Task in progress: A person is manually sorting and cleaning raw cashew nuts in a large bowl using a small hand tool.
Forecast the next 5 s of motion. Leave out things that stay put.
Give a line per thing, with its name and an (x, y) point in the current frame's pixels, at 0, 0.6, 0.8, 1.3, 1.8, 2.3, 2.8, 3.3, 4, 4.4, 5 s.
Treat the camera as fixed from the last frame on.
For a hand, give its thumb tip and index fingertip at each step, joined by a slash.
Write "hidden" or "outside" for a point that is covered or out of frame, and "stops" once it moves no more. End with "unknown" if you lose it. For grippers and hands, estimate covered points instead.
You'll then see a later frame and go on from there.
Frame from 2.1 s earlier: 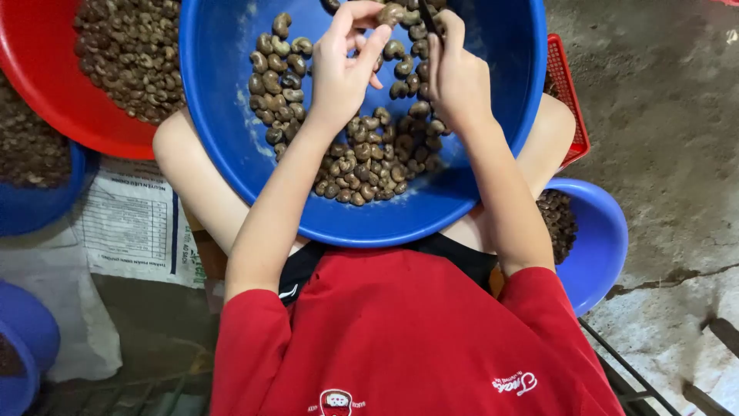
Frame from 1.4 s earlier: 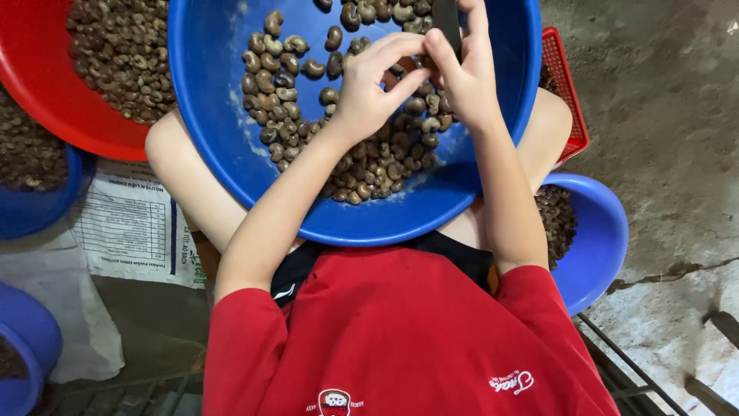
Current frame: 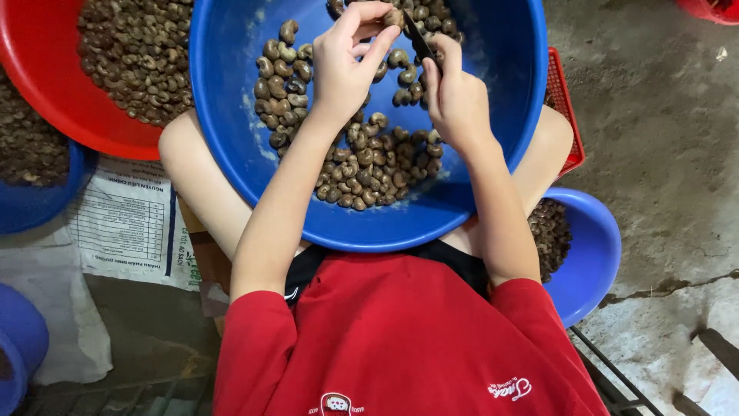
small dark knife: (420, 42) (429, 41) (421, 52) (417, 54) (453, 40) (455, 42) (419, 54) (431, 52) (447, 52) (426, 49) (437, 48)
brown raw cashew nut: (394, 18) (398, 32) (393, 31) (393, 33) (415, 55) (415, 50) (400, 47) (404, 56) (417, 62) (404, 49) (428, 63)
left hand: (396, 34)/(390, 11) (400, 43)/(393, 27) (396, 42)/(389, 27) (389, 35)/(392, 18) (410, 57)/(416, 37) (420, 70)/(424, 41) (394, 59)/(392, 32) (402, 68)/(398, 46) (416, 81)/(417, 59) (402, 61)/(396, 51) (418, 79)/(416, 62)
right hand: (428, 66)/(439, 39) (433, 65)/(446, 45) (427, 76)/(438, 53) (426, 78)/(436, 57) (452, 62)/(463, 38) (450, 61)/(464, 25) (433, 75)/(438, 49) (442, 73)/(448, 50) (428, 68)/(448, 30) (431, 70)/(435, 42) (441, 70)/(454, 36)

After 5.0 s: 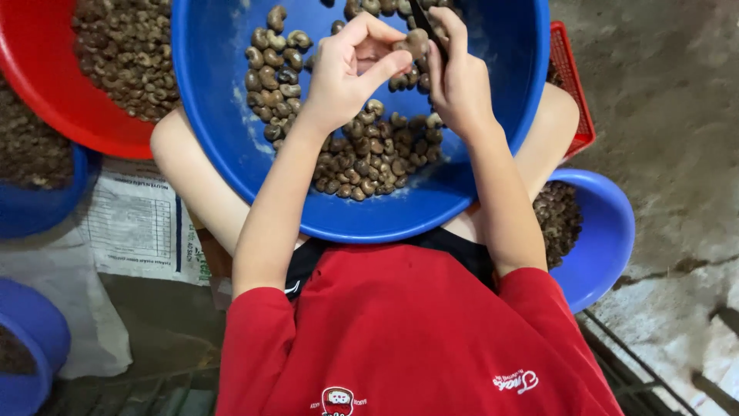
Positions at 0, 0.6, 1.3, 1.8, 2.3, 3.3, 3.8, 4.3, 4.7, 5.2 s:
small dark knife: (425, 25) (660, 54) (570, 40) outside (411, 28) (403, 34) (405, 37) (409, 33) (404, 41) (433, 30)
brown raw cashew nut: (413, 44) (589, 77) hidden hidden hidden hidden hidden hidden hidden hidden
pale greenish cashew nut: hidden hidden hidden (440, 47) (382, 5) (371, 11) (373, 12) (375, 20) (378, 26) (400, 50)
left hand: (405, 62)/(400, 43) (426, 81)/(423, 55) (423, 115)/(429, 107) (435, 52)/(437, 39) (386, 20)/outside (373, 25)/(366, 2) (375, 25)/(369, 2) (374, 28)/(370, 10) (380, 32)/(376, 16) (398, 64)/(400, 44)
right hand: (431, 50)/(441, 11) (625, 56)/(669, 41) (541, 40)/(567, 23) (472, 15)/outside (426, 48)/(431, 25) (419, 52)/(422, 33) (420, 57)/(426, 36) (422, 52)/(429, 34) (417, 57)/(427, 43) (420, 50)/(434, 15)

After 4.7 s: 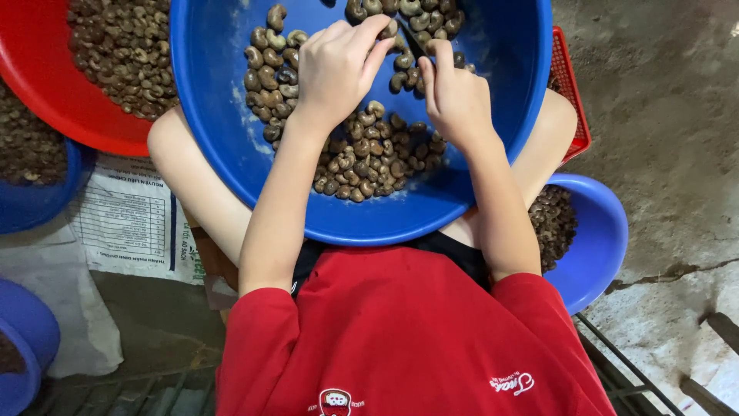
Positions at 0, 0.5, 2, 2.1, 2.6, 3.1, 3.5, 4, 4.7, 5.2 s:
small dark knife: (412, 44) (442, 35) (427, 37) (426, 46) (432, 36) (504, 28) (681, 135) (590, 81) (456, 1) (460, 16)
pale greenish cashew nut: (388, 29) (409, 54) (400, 29) (403, 33) (409, 33) (465, 59) hidden hidden hidden hidden
left hand: (389, 35)/(386, 18) (407, 67)/(410, 47) (394, 37)/(403, 41) (395, 40)/(406, 46) (402, 44)/(400, 24) (437, 76)/(433, 25) (327, 82)/(325, 85) (356, 41)/(355, 28) (374, 159)/(327, 137) (330, 112)/(338, 99)
right hand: (425, 60)/(435, 47) (429, 54)/(444, 20) (432, 57)/(439, 34) (432, 66)/(436, 44) (438, 58)/(448, 22) (478, 48)/outside (667, 125)/(682, 128) outside/(465, 14) (449, 10)/outside (454, 21)/(463, 7)

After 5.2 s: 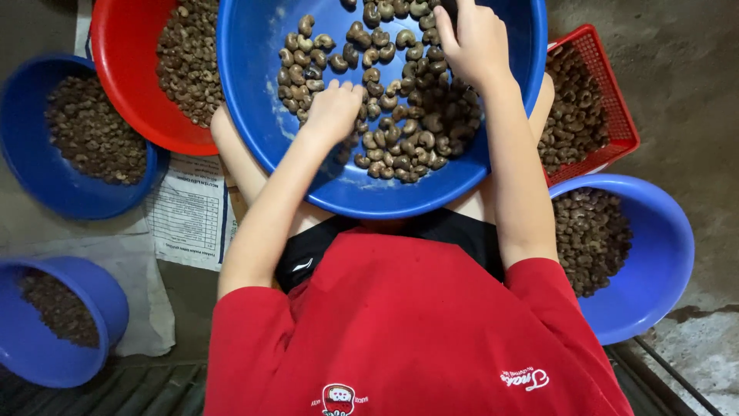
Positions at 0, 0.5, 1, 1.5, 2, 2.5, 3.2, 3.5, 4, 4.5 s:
small dark knife: (448, 6) (421, 9) (395, 13) (411, 6) (403, 2) (411, 6) (397, 8) (402, 2) (403, 7) (411, 2)
large brown cashew nut: hidden (356, 1) (358, 7) outside (366, 8) (379, 12) (370, 4) outside outside outside
left hand: (345, 107)/(352, 95) (361, 12)/outside (364, 17)/outside (359, 7)/outside (369, 21)/(361, 9) (391, 29)/(389, 0) (369, 10)/outside (356, 4)/outside (357, 7)/(371, 22) (369, 14)/outside
right hand: (442, 11)/outside (406, 7)/(410, 7) (404, 25)/outside (414, 20)/outside (408, 17)/outside (399, 17)/outside (405, 22)/outside (413, 21)/outside (412, 25)/outside (415, 9)/outside

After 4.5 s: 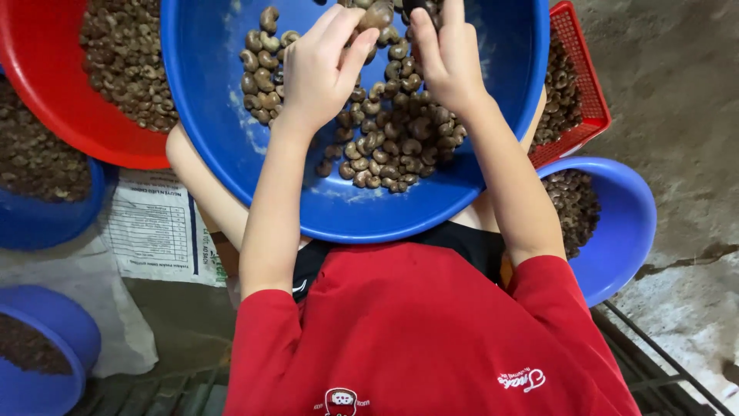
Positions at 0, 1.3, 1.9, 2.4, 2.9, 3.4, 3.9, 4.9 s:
small dark knife: (413, 7) (437, 9) (527, 0) outside (388, 9) (382, 15) outside outside
small brown cashew nut: hidden hidden hidden hidden (363, 12) (369, 19) (398, 28) hidden
left hand: (373, 33)/(371, 16) (382, 34)/(374, 7) (396, 47)/(395, 34) (445, 48)/(436, 47) (359, 28)/outside (367, 33)/(346, 22) (389, 46)/(365, 35) (316, 74)/(303, 77)
right hand: (419, 16)/outside (422, 14)/outside outside outside (402, 26)/(408, 1) (402, 32)/(407, 11) (413, 19)/outside outside

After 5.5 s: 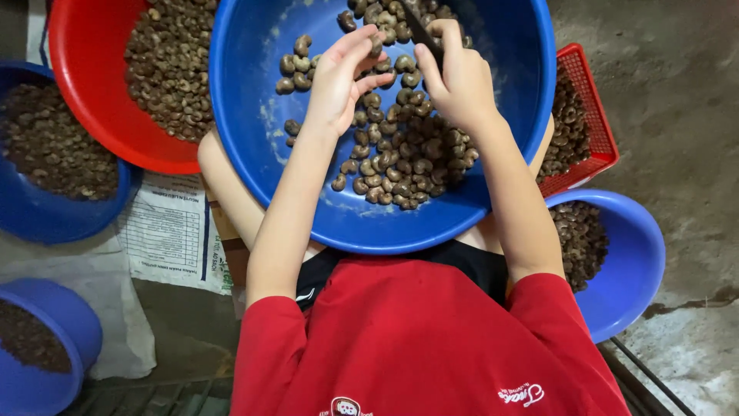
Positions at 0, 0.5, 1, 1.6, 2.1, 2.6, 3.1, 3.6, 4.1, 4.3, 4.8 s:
small dark knife: (419, 30) (397, 43) (396, 47) (400, 51) (413, 47) (426, 32) (430, 43) (410, 35) (401, 37) (408, 35) (431, 22)
grey-brown cashew nut: (375, 44) (381, 46) (382, 53) (385, 50) (387, 45) (389, 49) (407, 61) (381, 27) (372, 33) (374, 36) (406, 52)
left hand: (364, 44)/(374, 27) (375, 58)/(379, 26) (375, 51)/(383, 31) (381, 57)/(385, 35) (390, 65)/(386, 44) (395, 64)/(386, 40) (408, 79)/(412, 50) (376, 45)/(369, 19) (372, 46)/(365, 25) (371, 50)/(366, 27) (402, 67)/(395, 51)
right hand: (423, 51)/(435, 29) (415, 58)/(418, 39) (412, 59)/(418, 41) (413, 62)/(417, 48) (422, 57)/(428, 39) (434, 46)/(441, 30) (415, 61)/(424, 27) (417, 57)/(416, 31) (416, 59)/(425, 40) (420, 54)/(429, 36) (417, 48)/(421, 21)

